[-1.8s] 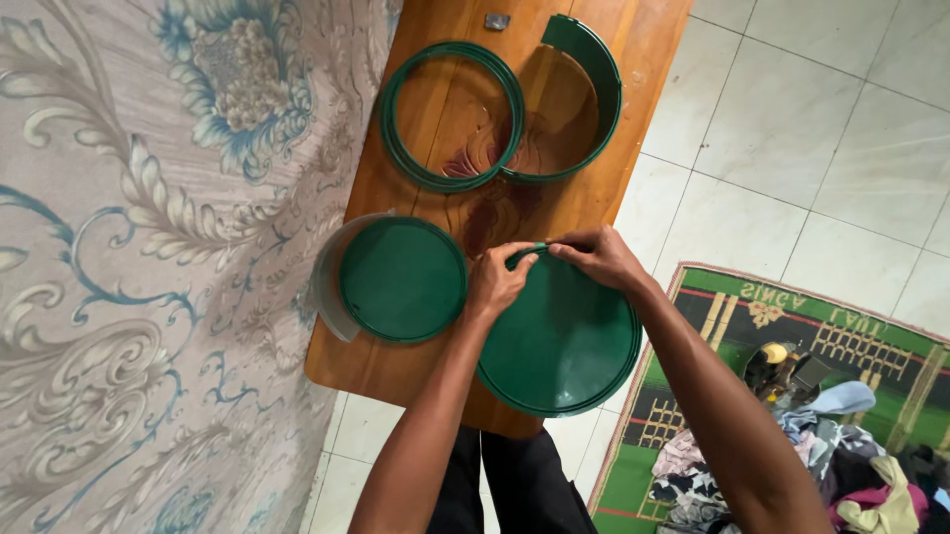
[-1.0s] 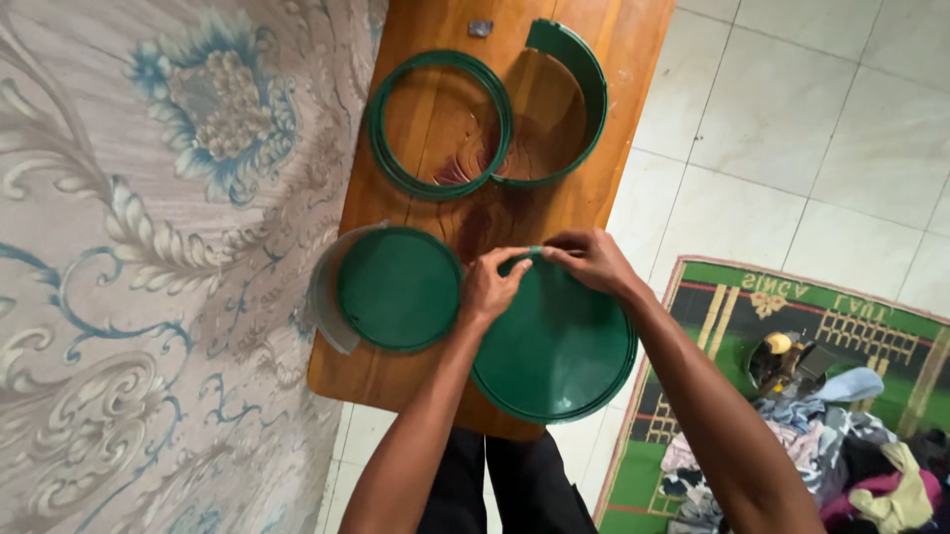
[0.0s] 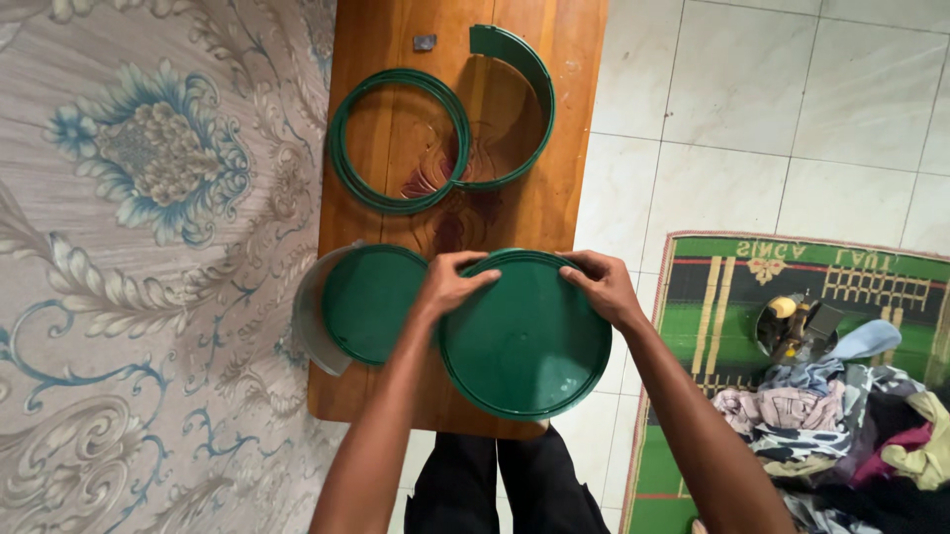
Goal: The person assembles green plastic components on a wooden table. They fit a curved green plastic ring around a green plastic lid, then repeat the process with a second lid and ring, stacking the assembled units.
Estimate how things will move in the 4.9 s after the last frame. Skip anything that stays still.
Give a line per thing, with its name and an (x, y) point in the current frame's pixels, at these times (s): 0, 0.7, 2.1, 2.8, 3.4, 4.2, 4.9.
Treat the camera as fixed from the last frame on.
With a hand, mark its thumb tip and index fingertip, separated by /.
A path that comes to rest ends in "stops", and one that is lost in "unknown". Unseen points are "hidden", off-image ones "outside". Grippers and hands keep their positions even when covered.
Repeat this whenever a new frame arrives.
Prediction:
left hand: (496, 275)/(486, 256) (530, 256)/(522, 241) (529, 254)/(522, 244) (543, 270)/(535, 258) (549, 271)/(546, 261) (555, 281)/(550, 270) (518, 266)/(514, 254)
right hand: (563, 270)/(558, 256) (562, 262)/(557, 256) (572, 282)/(573, 262) (571, 290)/(580, 284) (572, 296)/(569, 282) (569, 285)/(567, 284) (564, 277)/(563, 275)

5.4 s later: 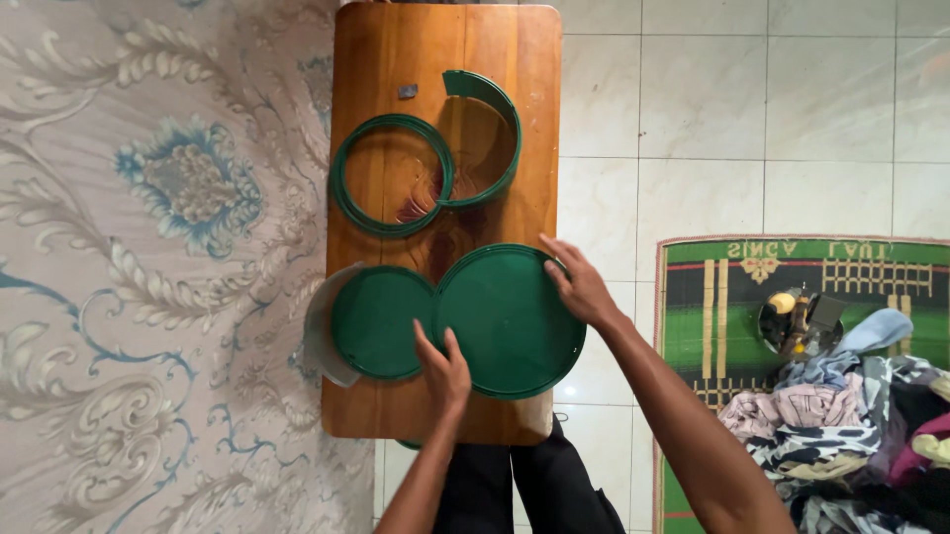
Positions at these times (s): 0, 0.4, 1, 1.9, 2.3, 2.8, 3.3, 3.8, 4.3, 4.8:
green round tier with lid, wall and ring: (509, 320) (498, 300) (502, 314) (487, 302) (476, 308) (486, 298) (496, 292) (500, 298) (489, 298) (464, 325)
left hand: (448, 329)/(416, 318) (428, 298)/(419, 289) (434, 309)/(426, 296) (410, 289)/(416, 295) (399, 290)/(415, 312) (399, 279)/(411, 289) (419, 289)/(417, 275) (425, 300)/(421, 291) (408, 303)/(417, 304) (379, 329)/(399, 326)
right hand: (549, 265)/(545, 235) (552, 256)/(548, 242) (556, 273)/(553, 256) (568, 250)/(549, 243) (552, 286)/(543, 250) (565, 277)/(560, 255) (563, 265)/(558, 254) (578, 253)/(562, 253) (578, 282)/(561, 272) (535, 337)/(523, 310)

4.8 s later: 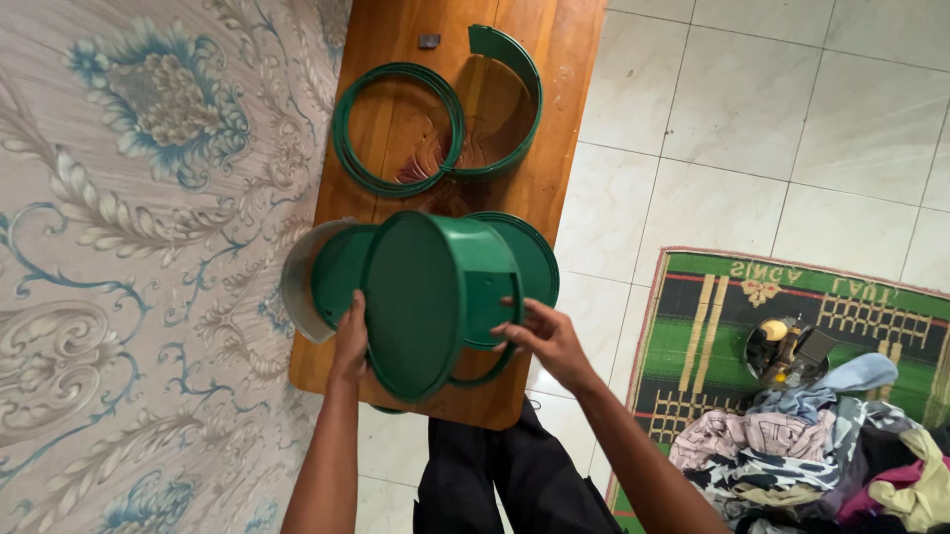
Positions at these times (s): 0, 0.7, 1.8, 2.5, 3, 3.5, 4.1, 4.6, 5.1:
green round tier with lid, wall and ring: (441, 304) (363, 395) (331, 438) (355, 358) (325, 360) (334, 374) (310, 385) (366, 349) (487, 282)
green round base tier: (531, 264) (531, 264) (496, 266) (492, 272) (492, 272) (492, 272) (492, 272) (492, 272) hidden
flat green round lid: (343, 277) (343, 277) (343, 277) (361, 297) (371, 308) (374, 306) (383, 300) (372, 303) (361, 305)
left hand: (354, 292)/(377, 293) (346, 396)/(368, 384) (277, 432)/(305, 423) (267, 376)/(297, 364) (238, 381)/(273, 370) (246, 379)/(281, 372) (232, 388)/(267, 378) (270, 338)/(297, 351) (405, 269)/(404, 258)
right hand: (510, 330)/(503, 300) (424, 470)/(415, 423) (548, 288)/(560, 284) (446, 361)/(447, 342) (417, 371)/(405, 349) (409, 364)/(388, 346) (404, 370)/(396, 362) (478, 347)/(471, 325) (562, 275)/(558, 261)

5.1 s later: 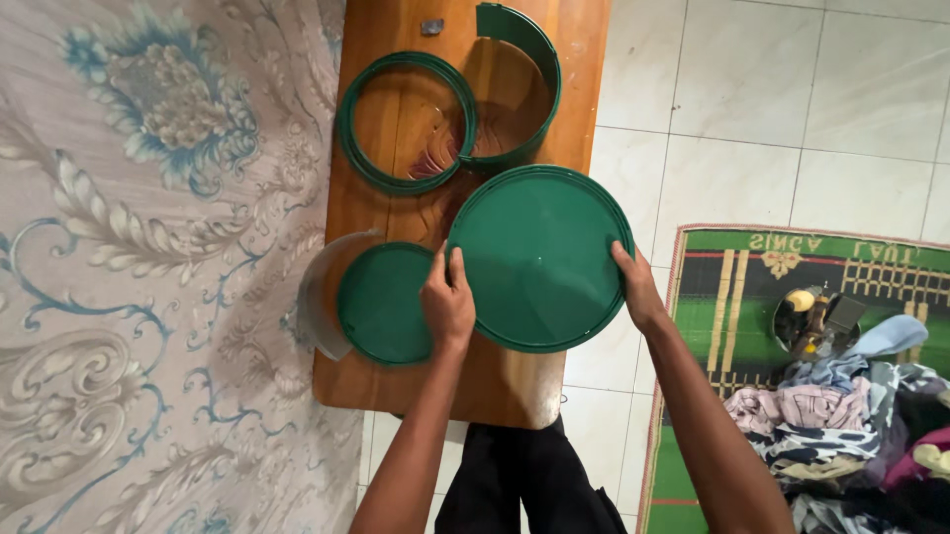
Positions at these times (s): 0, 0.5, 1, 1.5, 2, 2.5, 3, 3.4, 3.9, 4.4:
left hand: (456, 251)/(449, 241) (451, 265)/(456, 255) (446, 279)/(461, 270) (453, 286)/(462, 275) (449, 292)/(463, 284) (451, 261)/(464, 258) (422, 288)/(426, 279) (422, 337)/(414, 333) (471, 282)/(440, 255) (469, 281)/(438, 255)
right hand: (618, 243)/(605, 231) (603, 243)/(595, 232) (599, 246)/(597, 241) (596, 249)/(593, 236) (589, 245)/(582, 240) (598, 264)/(594, 251) (600, 264)/(616, 237) (616, 214)/(628, 193) (517, 142)/(504, 118) (519, 141)/(509, 143)

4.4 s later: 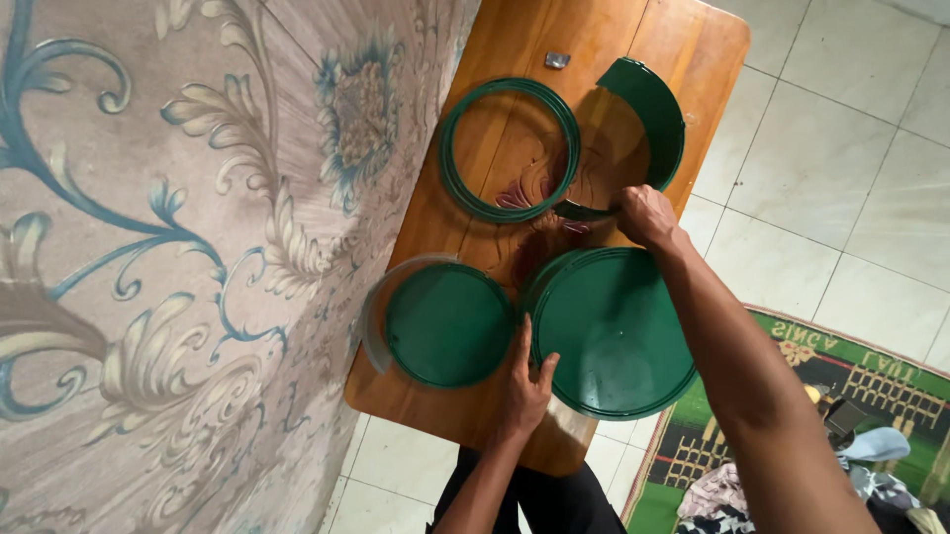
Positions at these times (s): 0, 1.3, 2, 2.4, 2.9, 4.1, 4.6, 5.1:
curved green plastic wall panel: (668, 141) (588, 341) (596, 294) (638, 234) (621, 249) stops
left hand: (555, 355)/(526, 316) (617, 342)/(625, 327) (604, 335)/(616, 303) (565, 318)/(563, 278) (552, 320)/(546, 292) (556, 298)/(553, 276) stops
right hand: (624, 212)/(612, 209) (684, 478)/(691, 446) (819, 390)/(837, 345) (779, 338)/(783, 331) (743, 321)/(747, 314) (747, 326)/(750, 315) stops

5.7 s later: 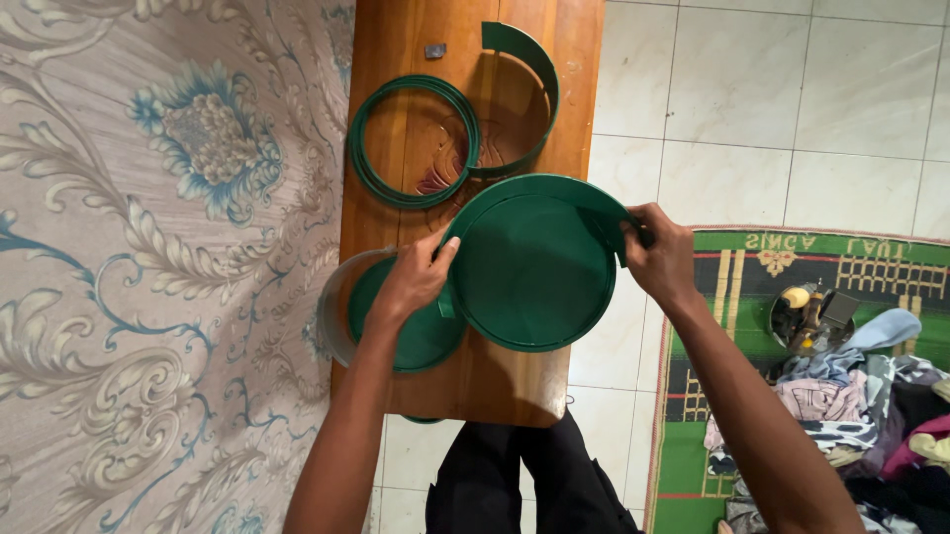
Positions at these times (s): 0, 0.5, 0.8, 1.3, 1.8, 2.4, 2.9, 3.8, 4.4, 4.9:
right hand: (626, 220)/(626, 214) (625, 219)/(623, 211) (625, 218)/(618, 201) (624, 225)/(613, 202) (630, 225)/(616, 202) (631, 225)/(614, 201) (629, 222)/(614, 198) (615, 230)/(614, 221) stops

